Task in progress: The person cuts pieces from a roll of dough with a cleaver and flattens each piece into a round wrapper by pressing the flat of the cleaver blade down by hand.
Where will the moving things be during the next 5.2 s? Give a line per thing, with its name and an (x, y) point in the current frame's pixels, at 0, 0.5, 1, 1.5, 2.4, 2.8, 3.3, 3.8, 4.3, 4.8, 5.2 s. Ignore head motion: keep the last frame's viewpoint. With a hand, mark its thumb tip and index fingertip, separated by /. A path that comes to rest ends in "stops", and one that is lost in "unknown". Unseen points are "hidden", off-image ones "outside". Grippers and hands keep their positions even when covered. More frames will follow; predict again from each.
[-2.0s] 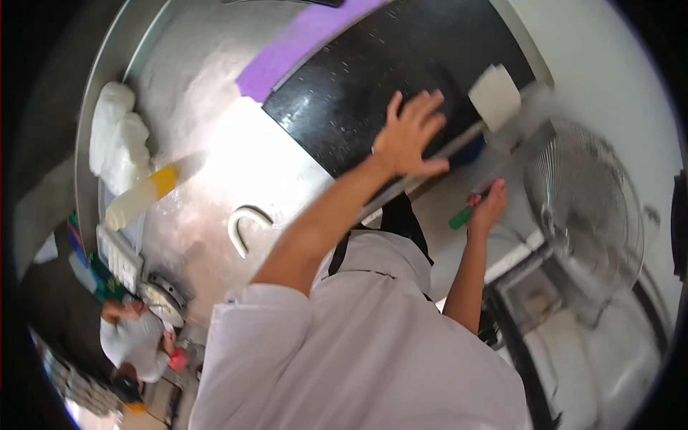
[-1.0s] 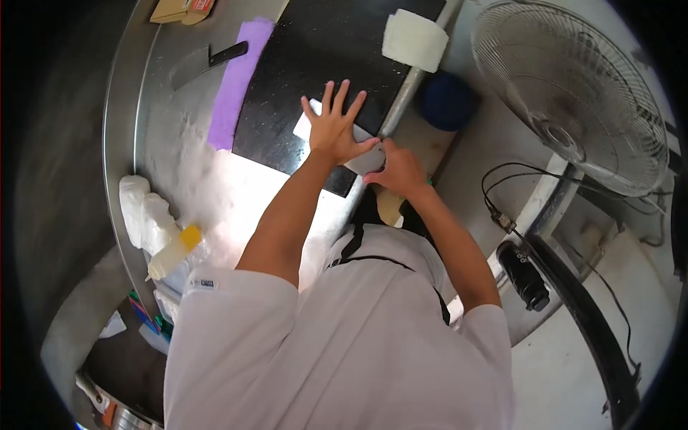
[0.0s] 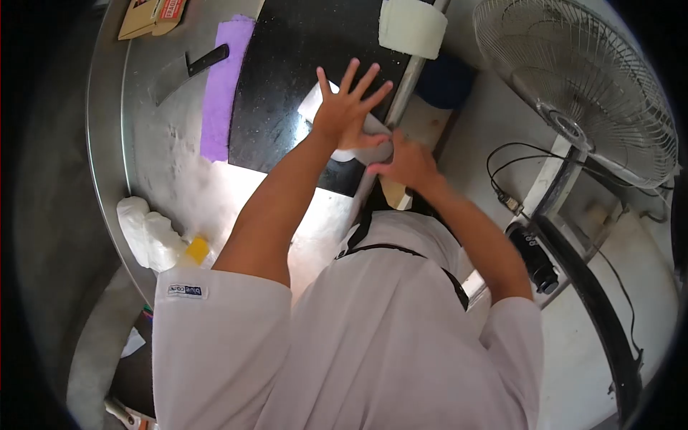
green-handled cleaver: (357, 131) (363, 126) (363, 110) (361, 107) (361, 94) (371, 91) (363, 99) (385, 85) (343, 184) (379, 152) (344, 151)
white dough piece: (342, 154) (342, 154) (342, 154) (342, 154) (342, 154) (342, 154) (342, 154) (342, 154) (338, 145) (259, 142) (259, 142)
left hand: (382, 141)/(391, 87) (391, 131)/(396, 78) (394, 108)/(382, 53) (392, 100)/(369, 45) (393, 90)/(375, 36) (397, 93)/(390, 37) (380, 104)/(394, 53) (359, 101)/(377, 60) (336, 140)/(344, 122) (242, 166)/(226, 162) (291, 251)/(282, 255)
right hand: (368, 168)/(393, 138) (379, 162)/(399, 131) (387, 146)/(400, 105) (393, 130)/(399, 93) (391, 128)/(402, 87) (388, 123)/(403, 83) (375, 144)/(397, 110) (389, 74)/(401, 57) (364, 215)/(372, 189) (405, 179)/(408, 160) (379, 170)/(375, 148)

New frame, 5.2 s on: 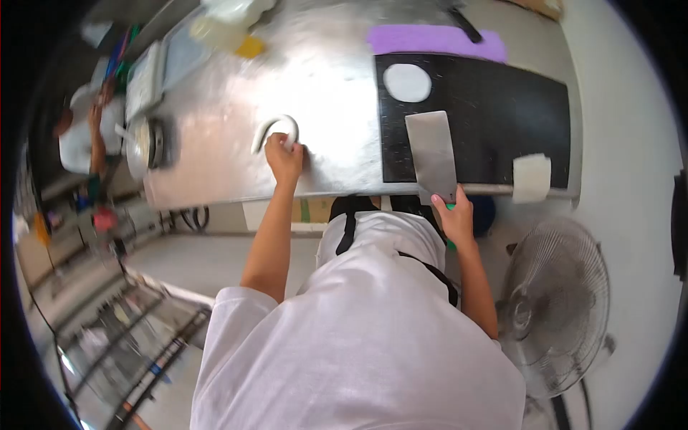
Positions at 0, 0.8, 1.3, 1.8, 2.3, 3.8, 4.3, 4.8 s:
green-handled cleaver: (433, 161) (299, 148) (447, 224) (485, 233) (536, 187) (424, 177) (422, 170) (430, 165)
long white dough roll: (277, 119) (257, 127) (278, 133) stops
white dough piece: hidden (267, 146) (414, 148) (427, 165) hidden hidden hidden hidden
left hand: (294, 145)/(286, 137) (275, 151)/(270, 148) (418, 149)/(424, 145) (455, 181)/(467, 165) (458, 196)/(477, 161) (437, 191)/(464, 153) (427, 190)/(468, 167) (435, 185)/(479, 170)
right hand: (433, 196)/(444, 185) (320, 170)/(327, 157) (414, 243)/(424, 246) (457, 247)/(458, 250) (527, 199)/(519, 207) (406, 201)/(428, 200) (396, 196)/(426, 194) (403, 190)/(430, 189)

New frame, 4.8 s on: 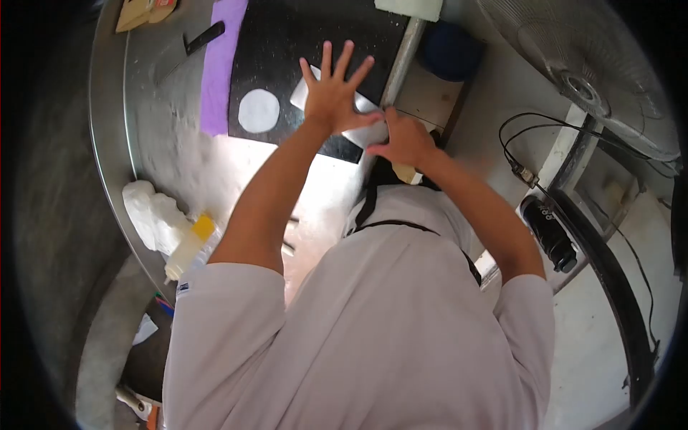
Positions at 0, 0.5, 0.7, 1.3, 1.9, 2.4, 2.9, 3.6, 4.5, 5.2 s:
green-handled cleaver: (350, 115) (360, 123) (367, 100) (361, 84) (367, 100) (372, 87) (362, 88) (423, 71) (397, 99) (361, 92)
white dough piece: hidden hidden (355, 120) (355, 120) (355, 120) (355, 120) (355, 120) (355, 120) (270, 82) (255, 110)
left hand: (377, 115)/(373, 59) (390, 127)/(395, 73) (396, 105)/(394, 48) (387, 78)/(352, 24) (390, 88)/(366, 33) (395, 73)/(370, 21) (382, 85)/(386, 36) (360, 95)/(386, 68) (254, 86)/(252, 84) (260, 190)/(240, 205)
right hand: (368, 153)/(381, 120) (374, 159)/(393, 128) (384, 139)/(402, 108) (393, 115)/(397, 76) (394, 123)/(398, 84) (403, 116)/(401, 73) (380, 125)/(393, 87) (396, 50)/(409, 37) (416, 130)/(419, 110) (392, 118)/(386, 100)

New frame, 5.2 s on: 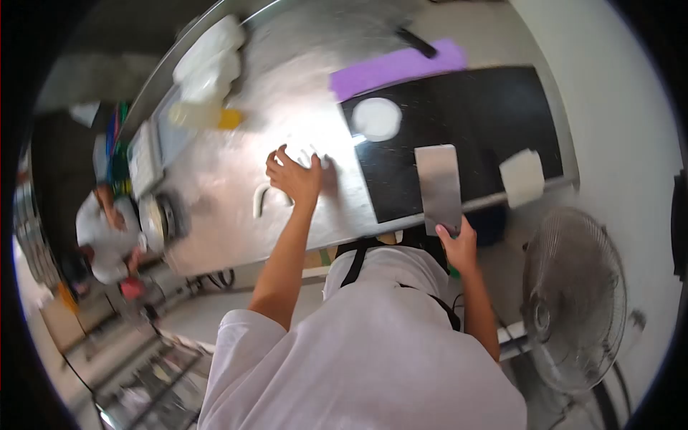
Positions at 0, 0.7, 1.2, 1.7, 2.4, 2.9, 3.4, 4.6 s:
green-handled cleaver: (440, 195) (303, 215) (328, 220) (475, 266) (530, 187) (522, 205) (442, 269) (450, 182)
white dough piece: hidden (273, 214) (268, 200) (415, 196) hidden hidden (418, 191) (418, 191)
left hand: (308, 159)/(286, 149) (271, 222)/(267, 215) (268, 203)/(264, 199) (412, 194)/(422, 186) (450, 218)/(469, 176) (452, 219)/(465, 189) (466, 172)/(460, 131) (457, 200)/(493, 175)
right hand: (437, 228)/(444, 215) (320, 237)/(325, 216) (335, 248)/(351, 232) (446, 280)/(458, 281) (520, 201)/(515, 211) (514, 215)/(506, 223) (425, 278)/(424, 285) (427, 214)/(456, 210)

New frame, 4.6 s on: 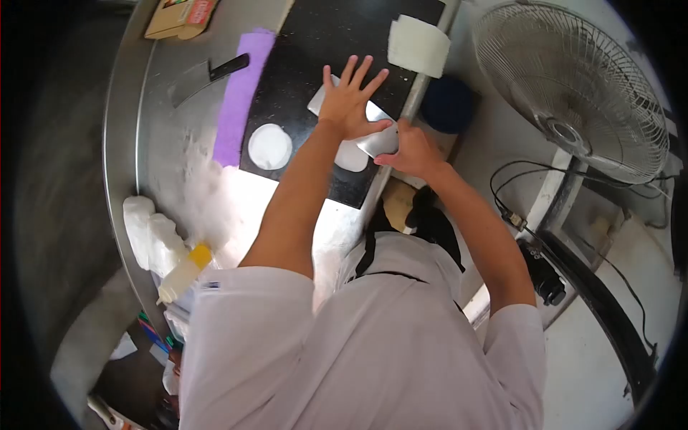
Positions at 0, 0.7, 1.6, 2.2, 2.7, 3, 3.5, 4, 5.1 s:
green-handled cleaver: (365, 123) (368, 164) (378, 133) (379, 137) (382, 125) (373, 133) (370, 136) (374, 114) (376, 195)
white dough piece: (350, 155) (350, 155) (350, 155) (350, 155) (350, 155) (350, 155) (350, 155) (350, 155) (296, 128)
left hand: (388, 127)/(387, 76) (394, 160)/(403, 111) (395, 125)/(386, 78) (399, 132)/(394, 87) (401, 121)/(397, 72) (391, 126)/(391, 78) (390, 122)/(402, 79) (398, 104)/(401, 52) (292, 121)/(290, 119)
right hand: (379, 164)/(397, 134) (377, 192)/(391, 162) (399, 170)/(407, 133) (398, 171)/(407, 140) (402, 159)/(410, 125) (389, 165)/(404, 132) (382, 166)/(401, 137) (387, 146)/(403, 117) (387, 230)/(394, 208)

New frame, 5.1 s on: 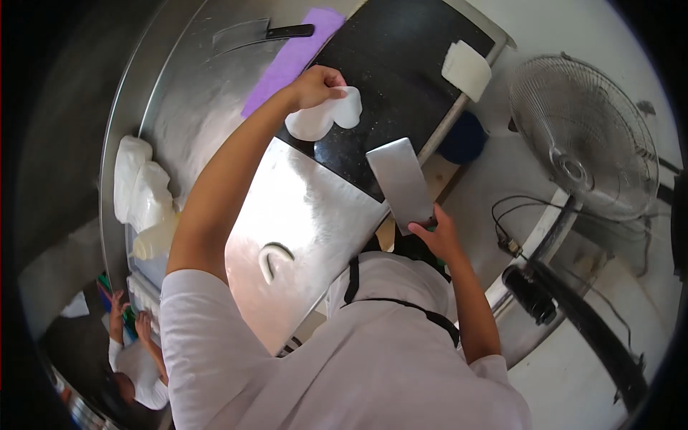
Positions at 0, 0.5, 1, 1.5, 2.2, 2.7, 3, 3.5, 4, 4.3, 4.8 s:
green-handled cleaver: (403, 190) (424, 131) (412, 135) (324, 215) (297, 234) (398, 170) (483, 169) (498, 109) (472, 67) (469, 84) (485, 182)
long white dough roll: (267, 250) (267, 250) (265, 254) (263, 220) (261, 215) stops
white dough piece: (344, 106) (310, 114) stops
white dough piece: hidden hidden hidden hidden (281, 246) (334, 183) (400, 145) (401, 143) (393, 137) (388, 134) hidden
left hand: (344, 97)/(342, 95) (303, 111)/(294, 102) (278, 248)/(263, 264) (292, 244)/(276, 242) (284, 250)/(277, 245) (333, 187)/(328, 179) (397, 145)/(394, 129) (423, 124)/(409, 105) (447, 133)/(422, 98) (450, 131)/(427, 98) (439, 111)/(419, 75)
right hand: (409, 227)/(417, 207) (443, 159)/(449, 150) (436, 162)/(436, 149) (348, 226)/(347, 210) (329, 237)/(328, 230) (412, 203)/(420, 192) (481, 201)/(482, 201) (504, 133)/(505, 127) (478, 84)/(480, 91) (474, 100)/(476, 105) (478, 200)/(478, 208)

